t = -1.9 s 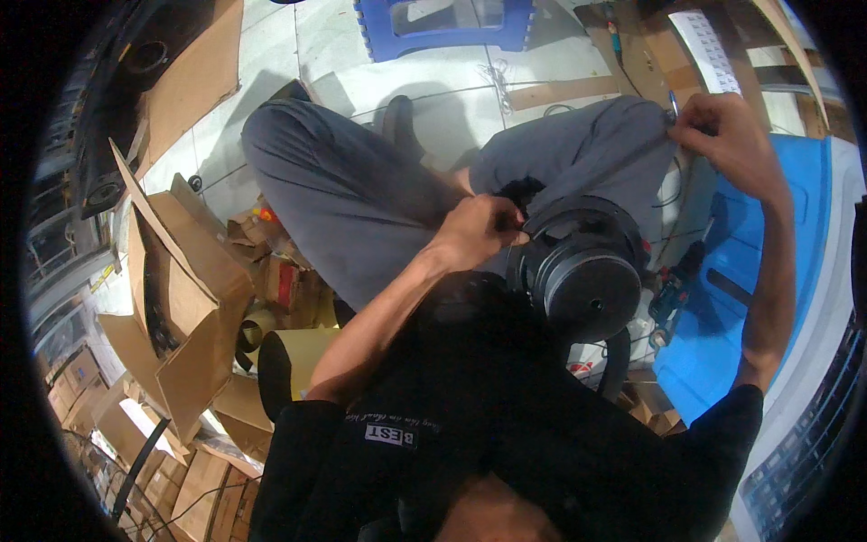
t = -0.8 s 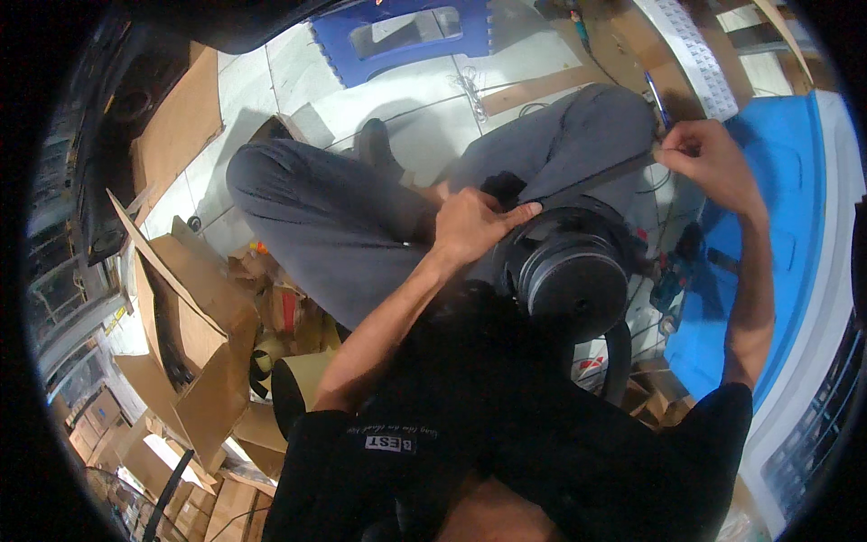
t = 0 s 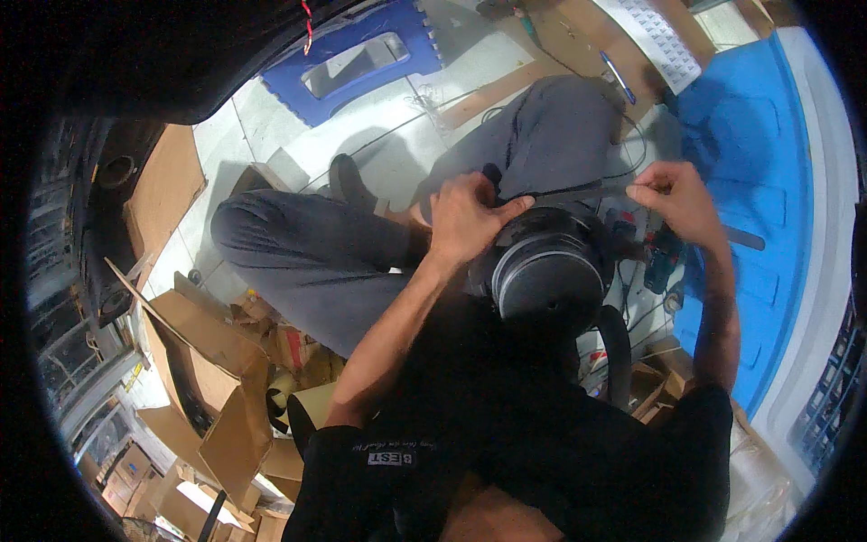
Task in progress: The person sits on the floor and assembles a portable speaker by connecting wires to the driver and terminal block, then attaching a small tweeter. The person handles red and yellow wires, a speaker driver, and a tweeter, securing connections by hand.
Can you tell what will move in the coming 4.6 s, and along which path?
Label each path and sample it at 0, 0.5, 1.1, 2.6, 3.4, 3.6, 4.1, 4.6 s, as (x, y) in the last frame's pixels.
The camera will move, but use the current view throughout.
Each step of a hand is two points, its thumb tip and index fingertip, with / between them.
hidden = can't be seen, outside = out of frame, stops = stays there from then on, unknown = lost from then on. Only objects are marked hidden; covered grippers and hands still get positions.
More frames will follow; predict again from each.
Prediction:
black foam gasket strip: (580, 194) (589, 212) (600, 232) (599, 244) (561, 209) (566, 206) (607, 199) (569, 201)
left hand: (529, 209)/(487, 205) (544, 206)/(493, 148) (574, 211)/(515, 105) (541, 324)/(600, 311) (577, 349)/(589, 274) (578, 342)/(590, 272) (504, 230)/(500, 212) (515, 228)/(513, 211)
right hand: (630, 193)/(636, 197) (629, 224)/(630, 231) (614, 243)/(613, 249) (607, 257)/(615, 254) (588, 169)/(596, 140) (613, 186)/(617, 160) (707, 170)/(697, 157) (775, 202)/(765, 184)

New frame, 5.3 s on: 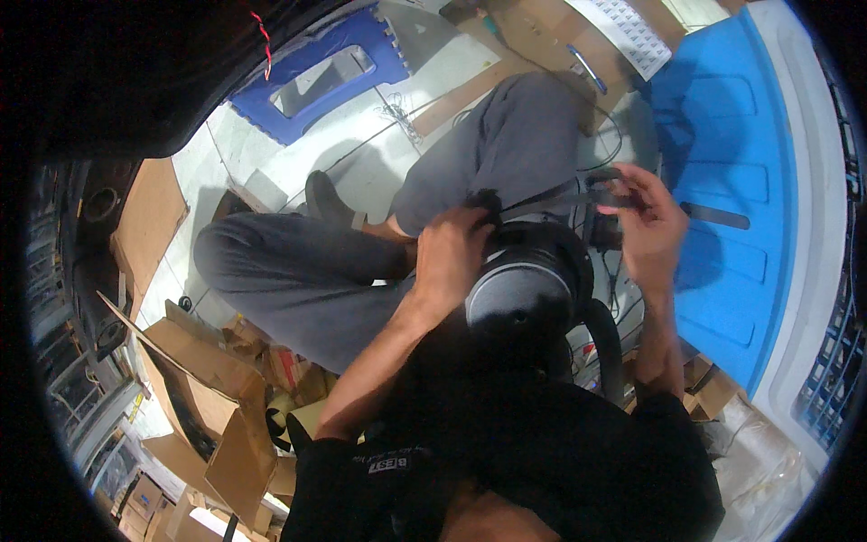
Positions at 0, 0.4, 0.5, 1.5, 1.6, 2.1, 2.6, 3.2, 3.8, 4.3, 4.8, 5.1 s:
black speaker driver: (523, 287) (521, 286) (521, 286) (522, 286) (521, 287) (522, 286) (524, 291) (518, 298) (522, 277) (541, 276) (534, 272) (540, 278)
black foam gasket strip: (553, 202) (557, 209) (562, 212) (568, 230) (571, 233) (584, 249) (598, 271) (596, 279) (597, 273) (544, 175) (539, 179) (535, 177)
left hand: (488, 228)/(485, 212) (492, 221)/(487, 215) (499, 220)/(490, 215) (519, 218)/(454, 154) (521, 216)/(451, 136) (550, 225)/(494, 111) (561, 232)/(568, 109) (581, 253)/(627, 157) (489, 342)/(576, 318) (567, 352)/(588, 269) (570, 330)/(570, 258) (501, 213)/(495, 198)
right hand: (614, 191)/(618, 159) (633, 195)/(639, 156) (636, 209)/(644, 162) (625, 245)/(637, 218) (624, 246)/(636, 220) (609, 271)/(634, 241) (597, 286)/(618, 261) (582, 291)/(613, 266) (583, 286)/(613, 265) (560, 188)/(565, 126) (554, 206)/(544, 143) (554, 200)/(545, 136)

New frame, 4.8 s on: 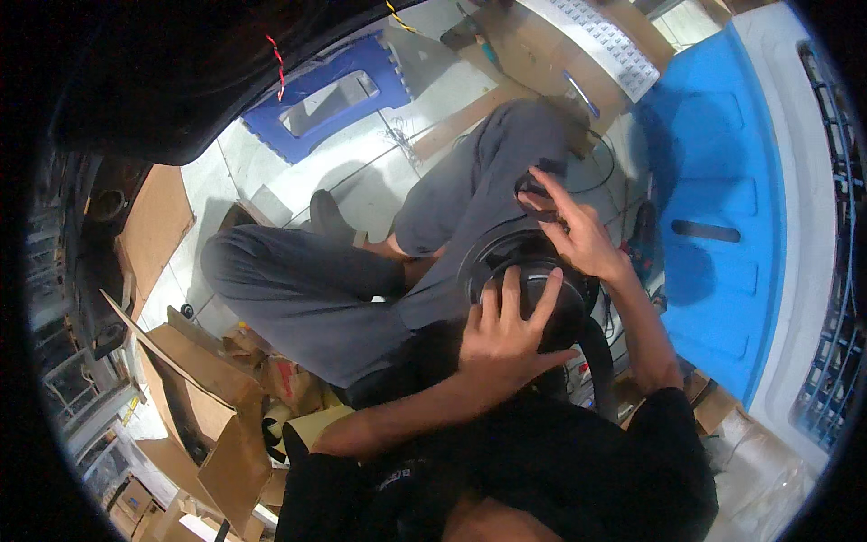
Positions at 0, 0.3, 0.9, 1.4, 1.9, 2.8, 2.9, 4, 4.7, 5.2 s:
black speaker driver: (526, 289) (532, 295) (513, 295) (516, 295) (515, 296) (512, 294) (511, 295) (507, 293) (508, 297) (507, 301)
black foam gasket strip: (531, 201) (527, 198) (491, 215) (510, 221) (517, 228) (536, 231) (541, 233) (560, 250) (565, 258) (566, 263)
left hand: (561, 344)/(559, 274) (495, 232)/(489, 219) (470, 239)/(464, 235) (474, 240)/(468, 237) (473, 238)/(469, 235) (493, 229)/(453, 188) (505, 228)/(461, 178) (526, 233)/(468, 134) (544, 242)/(515, 127) unknown
right hand: (545, 225)/(535, 166) (545, 220)/(536, 160) (510, 213)/(512, 145) (549, 209)/(597, 151) (570, 224)/(582, 179) (566, 237)/(569, 219) (569, 239)/(572, 229) (583, 269)/(582, 267) (574, 277)/(576, 279) (572, 275)/(576, 279)

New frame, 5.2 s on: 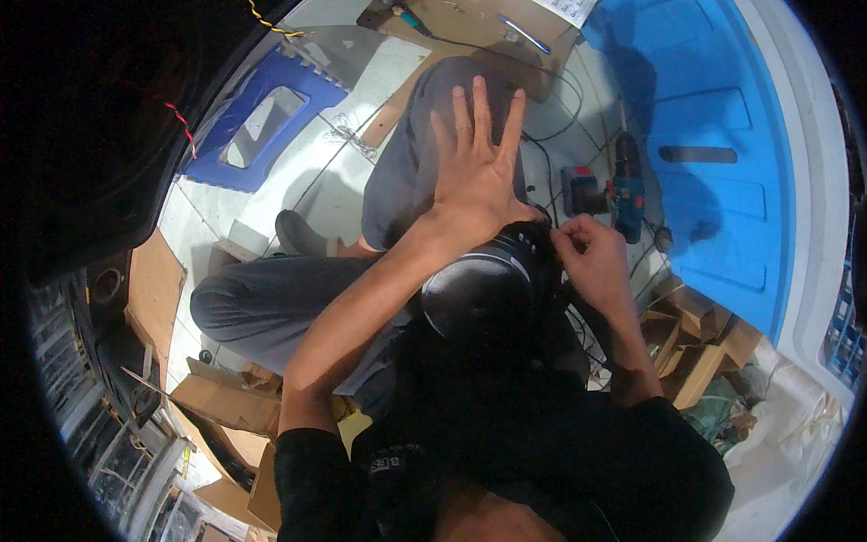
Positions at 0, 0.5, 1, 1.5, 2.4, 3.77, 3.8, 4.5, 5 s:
black speaker driver: (484, 281) (485, 285) (483, 283) (480, 281) (482, 271) (483, 261) (485, 260) (479, 245) (480, 243)
right hand: (553, 235)/(560, 236) (556, 239)/(562, 246) (561, 249)/(569, 256) (544, 235)/(549, 238) (550, 239)/(552, 235) (547, 226)/(551, 216) (545, 229)/(548, 218) (530, 215)/(533, 206) (541, 226)/(543, 217)

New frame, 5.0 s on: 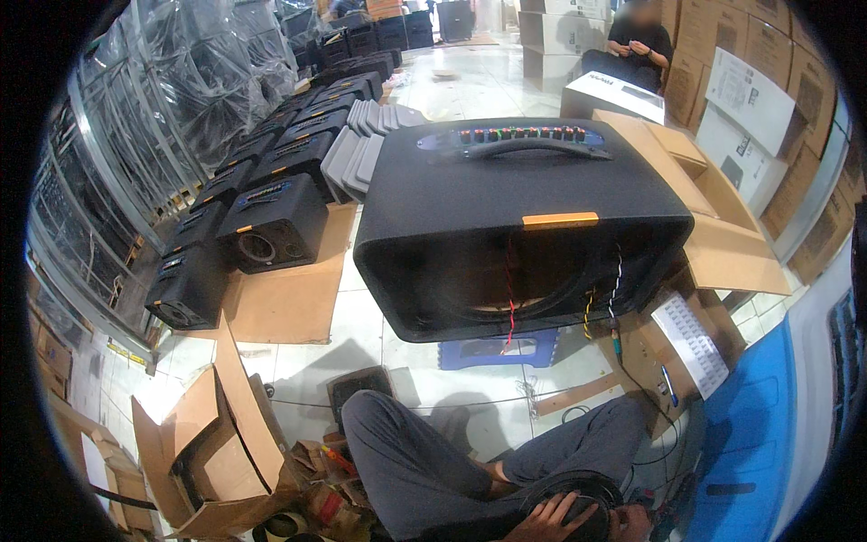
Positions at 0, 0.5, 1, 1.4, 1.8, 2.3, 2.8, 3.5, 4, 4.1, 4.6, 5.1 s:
black speaker driver: (572, 508) (575, 507) (574, 504) (560, 514) (572, 448) (486, 150) (493, 147) (472, 156) (462, 149) stops
red and black twisted wire: (512, 322) (512, 322) (512, 322) (512, 322) (512, 322) (512, 322) (512, 322) (512, 322) (513, 315) (517, 314) (514, 307) (500, 300)
left hand: outside/(591, 508) outside/(596, 506) outside/(568, 497) (512, 512)/(517, 470) (498, 470)/(492, 448) (497, 468)/(492, 446) (498, 471)/(492, 448) (494, 476)/(492, 454) (483, 452)/(484, 441) (476, 432)/(478, 420) (515, 350)/(515, 348) (504, 348)/(501, 346)
right hand: (614, 513)/(617, 509) (616, 511)/(617, 510) (571, 531)/(563, 500) (572, 528)/(540, 518) (576, 519)/(595, 371) (381, 106)/(469, 79) (402, 122)/(464, 96) (417, 106)/(483, 81) (512, 332)/(497, 340) (512, 335)/(497, 342) (506, 373)/(503, 381) (514, 365)/(511, 370)

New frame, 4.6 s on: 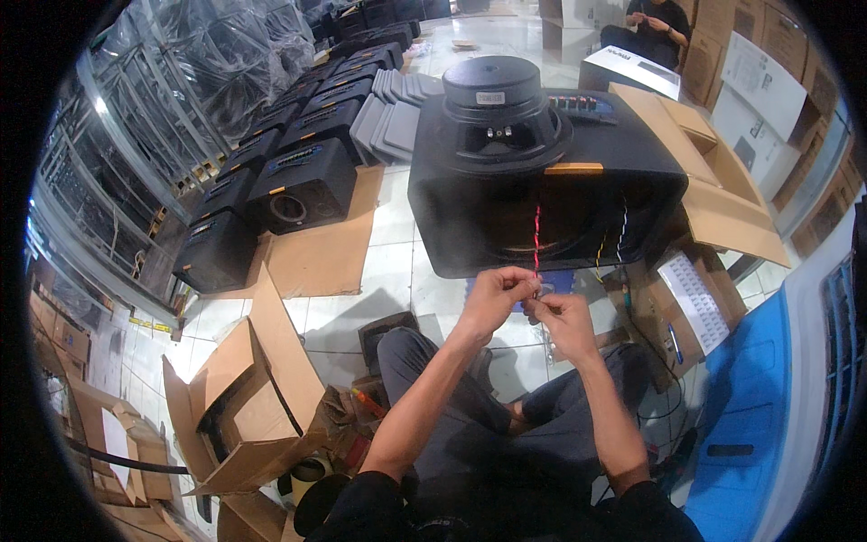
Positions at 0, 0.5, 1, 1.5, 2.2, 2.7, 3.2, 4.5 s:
red and black twisted wire: (536, 244) (525, 237) (520, 238) (532, 244) (527, 230) (492, 162) (495, 168) (478, 136)
left hand: (537, 282)/(536, 282) (528, 280)/(525, 279) (526, 272)/(528, 269) (530, 283)/(533, 283) (519, 252)/(524, 243) (499, 142)/(496, 155) (500, 146)/(492, 148) (495, 150)/(483, 146)
right hand: (529, 304)/(526, 312) (536, 295)/(533, 302) (530, 309)/(533, 305) (548, 306)/(546, 306) (544, 294)/(541, 292) (497, 123)/(475, 113) (515, 123)/(501, 117) (518, 137)/(518, 127)

